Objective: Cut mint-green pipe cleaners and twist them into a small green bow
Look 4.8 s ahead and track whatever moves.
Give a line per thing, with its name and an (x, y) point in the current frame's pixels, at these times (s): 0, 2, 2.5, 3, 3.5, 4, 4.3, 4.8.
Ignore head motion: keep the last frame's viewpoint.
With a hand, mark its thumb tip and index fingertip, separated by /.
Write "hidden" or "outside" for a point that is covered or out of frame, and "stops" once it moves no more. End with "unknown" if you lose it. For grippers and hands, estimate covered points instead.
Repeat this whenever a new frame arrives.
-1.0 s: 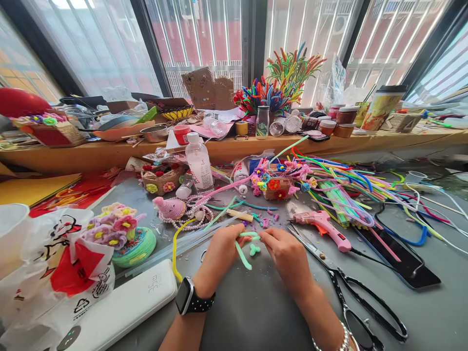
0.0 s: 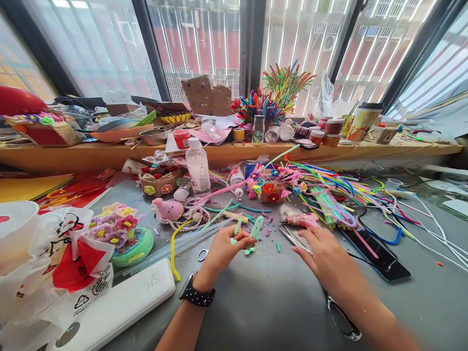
large black-handled scissors: (322, 278) hidden hidden (268, 246) (263, 241) (277, 238) (307, 263) (331, 269)
mint-green pipe cleaner: (257, 228) (242, 214) (242, 215) (255, 223) (252, 222) (246, 219) (237, 217) (250, 218)
short mint-green pipe cleaner piece: (236, 232) (226, 231) (226, 231) (239, 246) (239, 243) (231, 230) (226, 228) (221, 222)
left hand: (257, 238)/(237, 243) (245, 227)/(227, 237) (245, 228)/(228, 237) (261, 238)/(239, 244) (256, 237)/(238, 244) (247, 232)/(243, 239) (236, 229)/(233, 236) (243, 228)/(225, 237)

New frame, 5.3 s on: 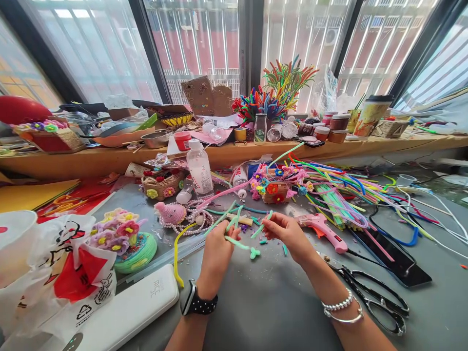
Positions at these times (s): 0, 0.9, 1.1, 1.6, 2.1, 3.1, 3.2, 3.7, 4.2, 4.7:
mint-green pipe cleaner: (262, 226) (259, 226) (259, 227) (266, 213) (272, 228) (265, 238) (265, 237) (261, 234) (261, 232) (261, 228)
short mint-green pipe cleaner piece: (237, 243) (252, 260) (252, 260) (250, 250) (247, 228) (258, 232) (258, 231) (256, 234) hidden hidden
left hand: (241, 230)/(237, 235) (251, 232)/(254, 232) (253, 233)/(256, 238) (252, 261)/(247, 258) (244, 237)/(245, 241) (262, 236)/(261, 231) (261, 235)/(261, 231) (267, 239)/(262, 230) (264, 235)/(262, 232) (257, 230)/(258, 228)
right hand: (263, 221)/(264, 227) (264, 223)/(263, 224) (266, 221)/(266, 223) (278, 210)/(279, 212) (277, 212)/(280, 215) (264, 223)/(264, 227) stops

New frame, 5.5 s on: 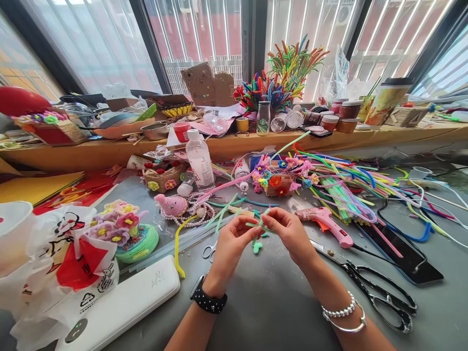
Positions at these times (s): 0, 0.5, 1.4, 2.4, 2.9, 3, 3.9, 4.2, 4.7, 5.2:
mint-green pipe cleaner: (261, 223) (253, 220) (253, 219) (252, 221) (250, 222) (251, 222) (250, 223) (251, 224) (254, 223) (255, 222)
left hand: (262, 228)/(258, 224) (255, 223)/(248, 216) (255, 224)/(243, 212) (253, 225)/(249, 214) (250, 224)/(247, 217) (250, 223)/(247, 217) (252, 226)/(245, 223) (252, 225)/(248, 225) (252, 227)/(251, 222) (253, 226)/(243, 219)
right hand: (263, 218)/(263, 220) (262, 222)/(264, 207) (265, 227)/(249, 210) (262, 223)/(253, 220) (258, 224)/(251, 223) (258, 224)/(251, 223) (257, 227)/(250, 222) (258, 228)/(250, 223) (256, 224)/(254, 230) (259, 221)/(258, 217)

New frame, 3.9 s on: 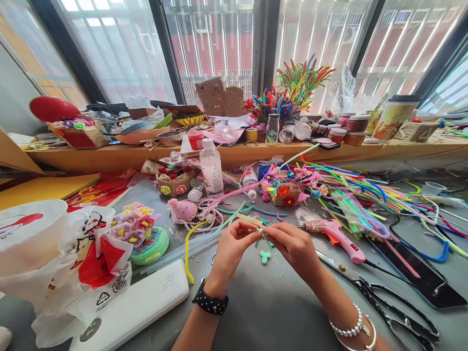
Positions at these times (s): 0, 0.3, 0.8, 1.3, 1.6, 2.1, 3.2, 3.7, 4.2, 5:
mint-green pipe cleaner: (261, 231) (262, 232) (265, 231) (266, 230) (264, 230) (263, 232) (270, 230) (268, 230) (267, 234) (267, 241)
left hand: (263, 233)/(256, 231) (264, 233)/(259, 233) (263, 235)/(262, 230) (264, 234)/(255, 226) (264, 232)/(251, 225) (259, 234)/(258, 229) (273, 240)/(261, 229) (270, 238)/(258, 228) (272, 241)/(263, 230) (276, 252)/(265, 233)
right hand: (268, 235)/(261, 230) (269, 236)/(260, 231) (267, 232)/(264, 238) (270, 229)/(268, 226) (274, 234)/(261, 224) (270, 235)/(263, 237) (275, 227)/(272, 238) (274, 224)/(272, 241) (267, 228)/(270, 238) (267, 239)/(279, 252)

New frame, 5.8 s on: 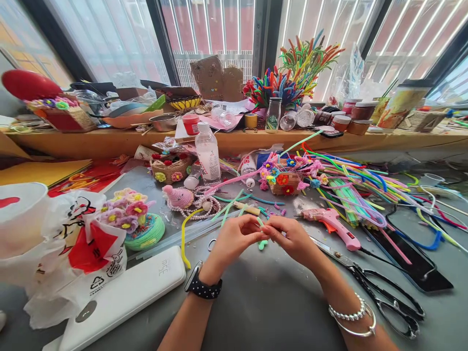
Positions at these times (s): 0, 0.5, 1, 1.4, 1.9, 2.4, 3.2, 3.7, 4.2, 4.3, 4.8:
mint-green pipe cleaner: (263, 229) (257, 218) (228, 201) (227, 200) (235, 203) (253, 207) (255, 213) (258, 217) stops
short mint-green pipe cleaner piece: hidden hidden (236, 219) (236, 221) (257, 207) (254, 213) (257, 209) hidden hidden hidden hidden
left hand: (270, 234)/(267, 231) (259, 220)/(261, 226) (230, 204)/(232, 208) (228, 201)/(231, 199) (238, 206)/(237, 202) (252, 212)/(247, 205) (261, 219)/(250, 207) (265, 223)/(257, 215) (268, 226)/(266, 227) (267, 226)/(267, 229) (267, 226)/(268, 236)
right hand: (263, 227)/(270, 241) (263, 223)/(263, 227) (261, 218)/(259, 220) (246, 215)/(241, 217) (259, 209)/(259, 213) (255, 212)/(256, 215) (259, 211)/(259, 213) (261, 209)/(263, 214) (260, 210)/(262, 214) (260, 210)/(262, 214) (263, 207)/(264, 213)

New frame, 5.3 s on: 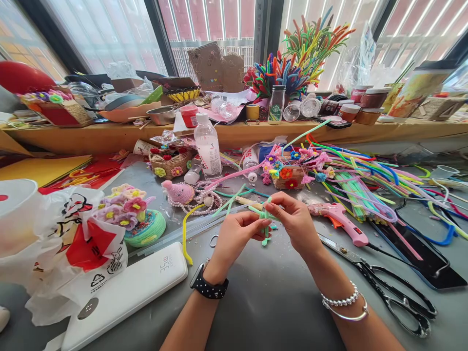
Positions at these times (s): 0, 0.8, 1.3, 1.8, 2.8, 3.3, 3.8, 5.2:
left hand: (271, 220)/(271, 229) (274, 225)/(274, 229) (268, 216)/(270, 223) (265, 215)/(266, 217) (265, 215)/(260, 219) (266, 216)/(263, 213) (264, 216)/(262, 212) (266, 219)/(259, 210)
right hand: (266, 205)/(268, 210) (266, 203)/(267, 209) (272, 216)/(260, 203) (272, 215)/(257, 207) (271, 217)/(256, 210) (271, 216)/(257, 209) (270, 216)/(256, 209) (272, 211)/(261, 209)

